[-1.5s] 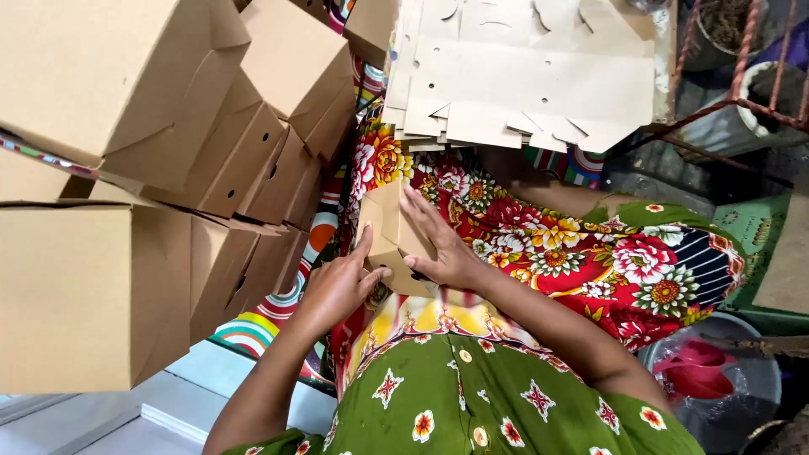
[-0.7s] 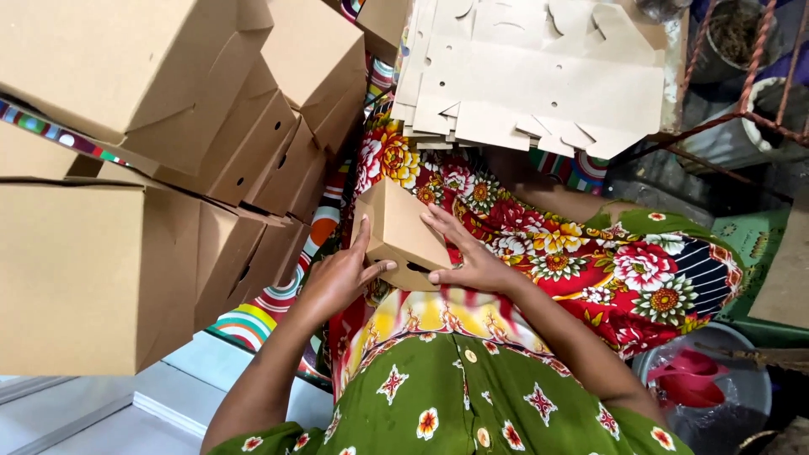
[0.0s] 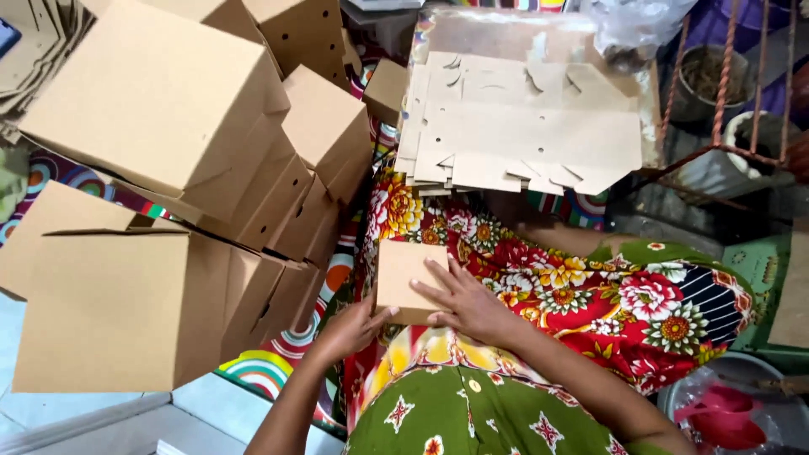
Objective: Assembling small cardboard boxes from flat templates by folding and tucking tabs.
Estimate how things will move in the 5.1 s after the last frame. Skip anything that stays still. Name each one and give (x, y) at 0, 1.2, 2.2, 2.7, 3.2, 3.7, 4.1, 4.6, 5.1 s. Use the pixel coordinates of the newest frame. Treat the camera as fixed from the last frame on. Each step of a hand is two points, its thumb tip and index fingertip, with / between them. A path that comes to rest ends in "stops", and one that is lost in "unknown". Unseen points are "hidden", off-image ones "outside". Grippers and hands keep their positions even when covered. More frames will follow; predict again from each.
small brown cardboard box: (412, 282) (428, 292) (450, 284) (473, 132) (304, 92) stops
left hand: (396, 312)/(379, 286) (406, 344)/(386, 312) (426, 339)/(404, 301) (435, 318)/(444, 297) (434, 290)/(444, 284) (446, 283)/(456, 278) (460, 276)/(470, 273) stops
right hand: (426, 320)/(409, 284) (460, 329)/(463, 274) (492, 315)/(484, 260) (518, 169)/(503, 158) (364, 83)/(350, 87) (470, 132)/(464, 102) (485, 195)/(467, 162) (506, 119)/(499, 133) (474, 157)/(473, 151)

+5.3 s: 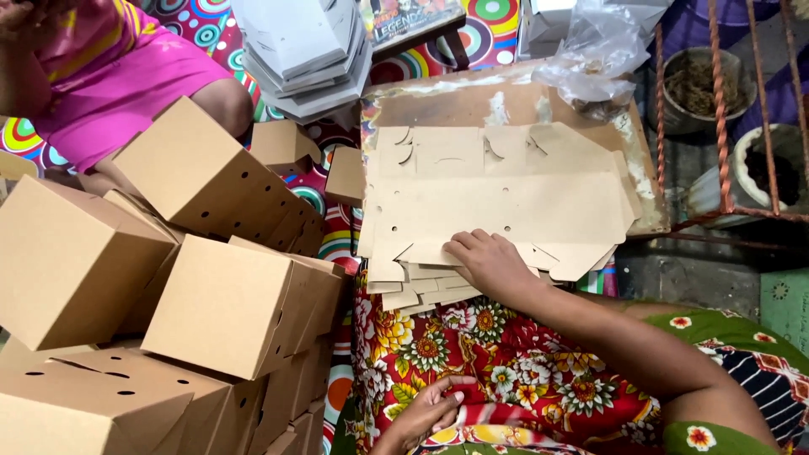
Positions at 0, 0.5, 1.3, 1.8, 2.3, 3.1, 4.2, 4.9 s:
foldable cardboard box template: (501, 202) (502, 206) (497, 203) (490, 189) (518, 216) (522, 236) (521, 248) (528, 241)
left hand: (460, 394)/(475, 384) (460, 395)/(474, 384) (460, 393)/(473, 381) (462, 390)/(478, 380) (467, 389)/(483, 381) (460, 384)/(475, 377) (411, 315)/(414, 314) (420, 310)/(421, 306)
right hand: (455, 270)/(448, 250) (473, 286)/(458, 255) (524, 248)/(513, 237) (545, 213)/(534, 204) (493, 322)/(468, 272) (512, 290)/(507, 268) (512, 293)/(504, 290) (523, 285)/(507, 269)

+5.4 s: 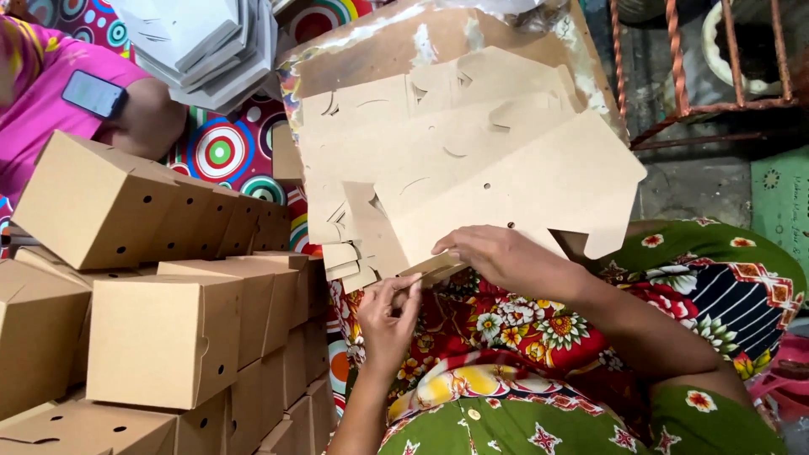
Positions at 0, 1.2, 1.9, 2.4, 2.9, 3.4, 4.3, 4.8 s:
foldable cardboard box template: (490, 200) (462, 198) (462, 185) (458, 178) (482, 158) (474, 252) (405, 346) (398, 346)
left hand: (416, 287)/(418, 280) (421, 285)/(424, 276) (435, 276)/(442, 269) (442, 274)/(445, 261) (433, 311)/(435, 290) (421, 316)/(413, 287) (367, 348)/(373, 337) (369, 335)/(369, 315)
right hand: (452, 253)/(439, 251) (532, 264)/(515, 250) (464, 255)/(458, 254) (450, 258)/(434, 249) (534, 265)/(520, 254) (516, 217)/(514, 218) (409, 347)/(414, 344) (490, 390)/(476, 365)

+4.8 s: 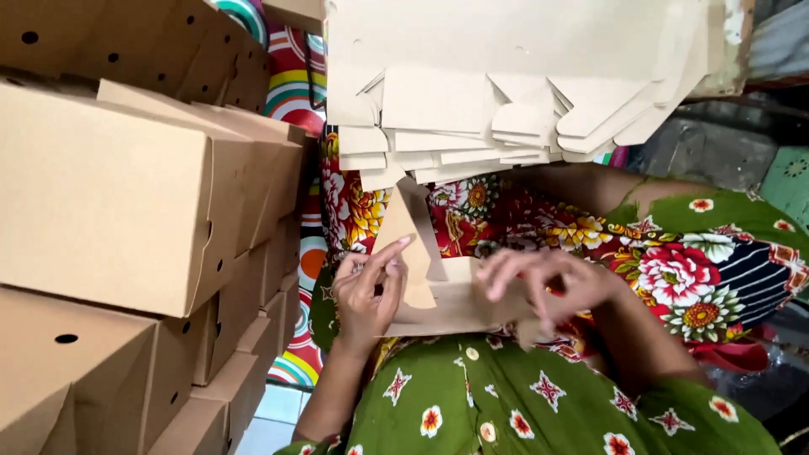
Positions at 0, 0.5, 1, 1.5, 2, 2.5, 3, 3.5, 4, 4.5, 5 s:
foldable cardboard box template: (436, 281) (433, 279) (437, 280) (441, 279) (452, 291) (457, 299) (446, 315) (432, 339) (441, 353) (440, 347) (441, 343)
left hand: (394, 259)/(403, 237) (395, 257)/(411, 244) (406, 257)/(422, 247) (420, 259)/(437, 250) (421, 272)/(440, 256) (390, 326)/(413, 297) (397, 351)/(404, 316) (388, 368)/(393, 356) (374, 380)/(378, 366) (387, 377)/(391, 365) (395, 365)/(400, 352)
right hand: (544, 347)/(534, 319) (505, 323)/(505, 307) (492, 310)/(483, 241) (490, 305)/(486, 278) (496, 353)/(479, 342) (507, 365)/(478, 361) (486, 402)/(466, 381) (496, 379)/(485, 367) (497, 368)/(489, 341) (497, 368)/(485, 339) (481, 380)/(457, 335)

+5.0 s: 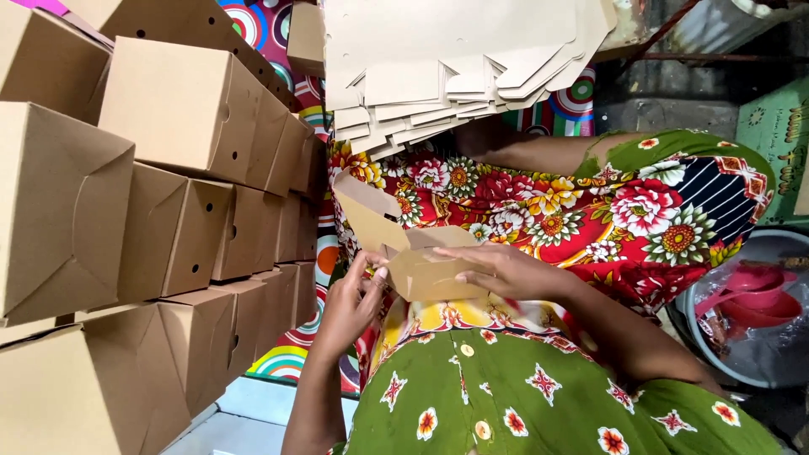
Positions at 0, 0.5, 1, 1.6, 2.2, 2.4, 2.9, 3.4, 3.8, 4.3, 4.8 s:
foldable cardboard box template: (420, 253) (420, 255) (413, 259) (420, 261) (419, 261) (423, 264) (407, 264) (403, 250) (402, 254) (403, 248) (417, 259)
left hand: (381, 274)/(387, 268) (385, 280)/(393, 268) (397, 283)/(398, 270) (402, 287)/(406, 275) (412, 293)/(411, 277) (413, 298)/(413, 285) (398, 308)/(405, 295) (372, 302)/(373, 299) (363, 290)/(367, 288) (377, 280)/(381, 276) (397, 259)/(396, 261)
right hand: (455, 278)/(434, 249) (452, 276)/(443, 264) (434, 278)/(437, 274) (456, 277)/(439, 245) (466, 279)/(448, 271) (463, 276)/(445, 274) (494, 224)/(476, 204) (453, 237)/(428, 231) (439, 246)/(415, 256) (434, 181)/(416, 168) (474, 236)/(454, 201)

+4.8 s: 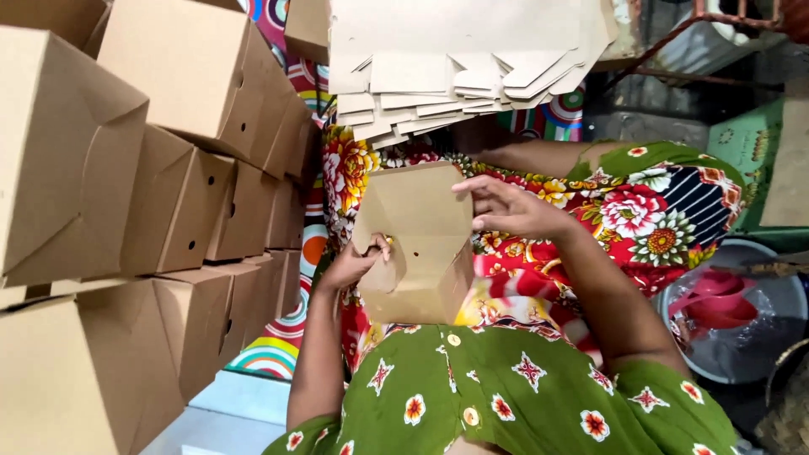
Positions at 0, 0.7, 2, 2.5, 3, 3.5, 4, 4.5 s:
foldable cardboard box template: (415, 246) (410, 277) (409, 249) (398, 258) (397, 255) (395, 255) (399, 252) (404, 249)
left hand: (391, 247)/(390, 249) (370, 283)/(381, 267) (379, 293)/(384, 260) (378, 305)/(386, 300) (388, 309)/(394, 304) (393, 315)/(398, 308) (392, 312)/(397, 308) (397, 325)/(403, 323)
right hand: (477, 224)/(459, 188) (468, 290)/(446, 279) (434, 264)/(428, 261) (432, 242)/(414, 241) (414, 241)/(410, 223) (414, 255)/(410, 237) (405, 279)/(398, 255) (431, 270)/(427, 258)

